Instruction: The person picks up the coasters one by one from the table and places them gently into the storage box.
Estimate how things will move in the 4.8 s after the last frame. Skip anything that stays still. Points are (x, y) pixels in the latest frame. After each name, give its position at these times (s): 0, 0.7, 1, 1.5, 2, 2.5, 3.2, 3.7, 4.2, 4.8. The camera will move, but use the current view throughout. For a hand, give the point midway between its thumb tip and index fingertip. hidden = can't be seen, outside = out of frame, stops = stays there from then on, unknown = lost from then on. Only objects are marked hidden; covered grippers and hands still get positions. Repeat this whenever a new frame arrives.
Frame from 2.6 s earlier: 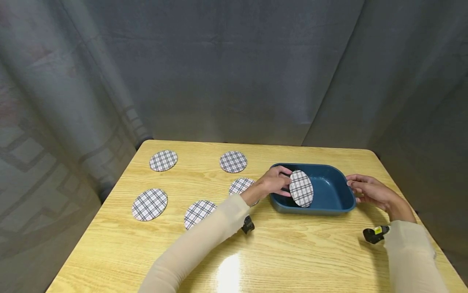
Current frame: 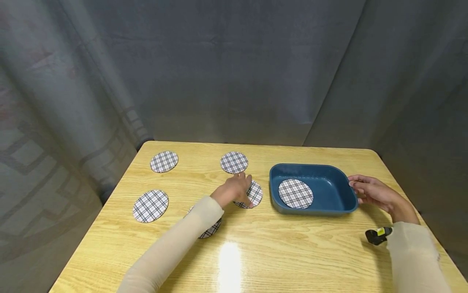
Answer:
round plaid coaster: (247, 195) (246, 194) (246, 193) (247, 196) (248, 202) (252, 196) (267, 173) (282, 176) (292, 182) (298, 184)
left hand: (254, 192) (252, 191) (248, 193) (246, 188) (246, 190) (247, 183) (258, 165) (271, 166) (284, 171) (292, 173)

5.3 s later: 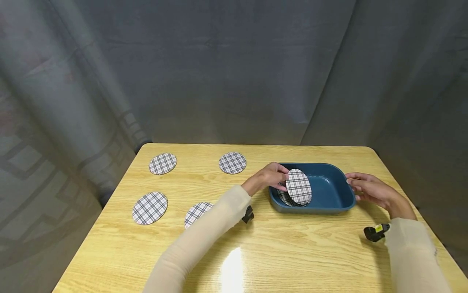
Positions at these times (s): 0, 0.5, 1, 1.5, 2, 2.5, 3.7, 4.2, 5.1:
left hand: (294, 176) (293, 178) (293, 173) (275, 152) (243, 153) (241, 159) (238, 169) (233, 167) unknown

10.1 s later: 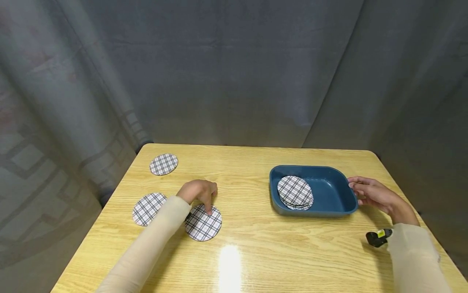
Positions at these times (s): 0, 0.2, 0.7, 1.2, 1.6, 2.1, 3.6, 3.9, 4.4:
round plaid coaster: (203, 222) (204, 221) (214, 210) (221, 194) (221, 193) (222, 194) (229, 189) (237, 182) hidden
left hand: (214, 208) (215, 207) (219, 195) (220, 183) (223, 185) (227, 191) (225, 178) (230, 173) unknown

